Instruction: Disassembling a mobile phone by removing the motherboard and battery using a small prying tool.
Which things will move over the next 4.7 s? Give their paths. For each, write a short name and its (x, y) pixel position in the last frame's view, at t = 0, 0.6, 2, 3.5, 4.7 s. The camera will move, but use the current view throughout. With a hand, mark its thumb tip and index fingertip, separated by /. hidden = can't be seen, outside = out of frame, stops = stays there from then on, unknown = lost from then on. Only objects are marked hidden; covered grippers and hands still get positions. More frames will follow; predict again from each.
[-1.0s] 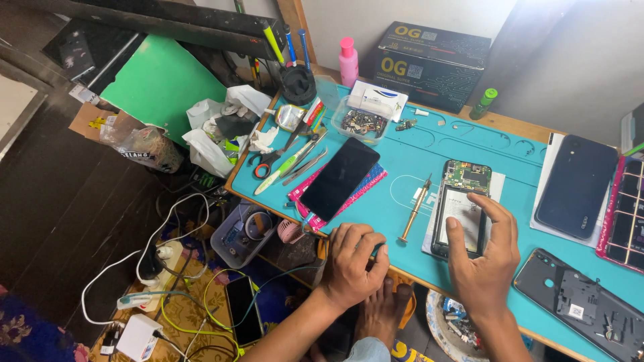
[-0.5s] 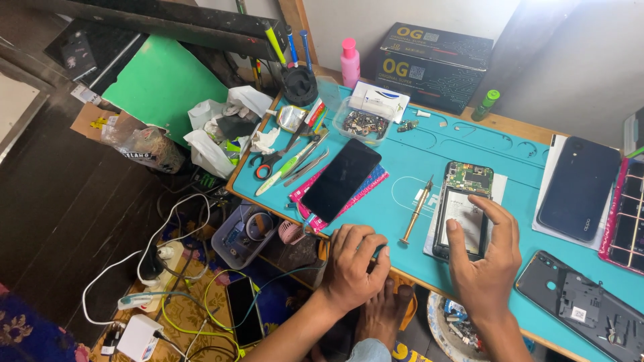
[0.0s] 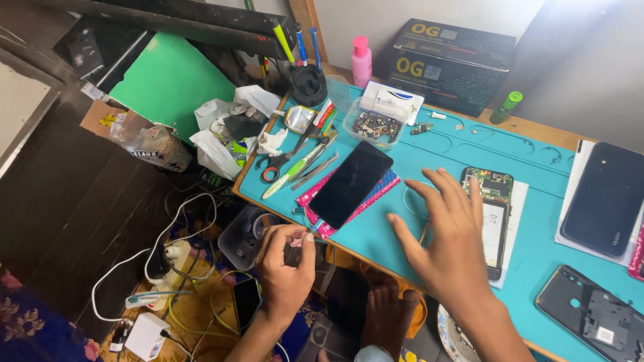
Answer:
opened phone with exposed motherboard and battery: (484, 222) (484, 222) (484, 222) (480, 220) (496, 212)
small gold precision screwdriver: (431, 219) (431, 219) (431, 219) (427, 215) (417, 209)
left hand: (307, 235)/(307, 234) (311, 233)/(309, 230) (403, 237)/(399, 222) (429, 224)/(424, 208) (414, 212)/(420, 202)
right hand: (394, 218)/(407, 186) (333, 217)/(372, 156) (466, 223)/(525, 187) (464, 230)/(514, 203) (483, 224)/(501, 197)

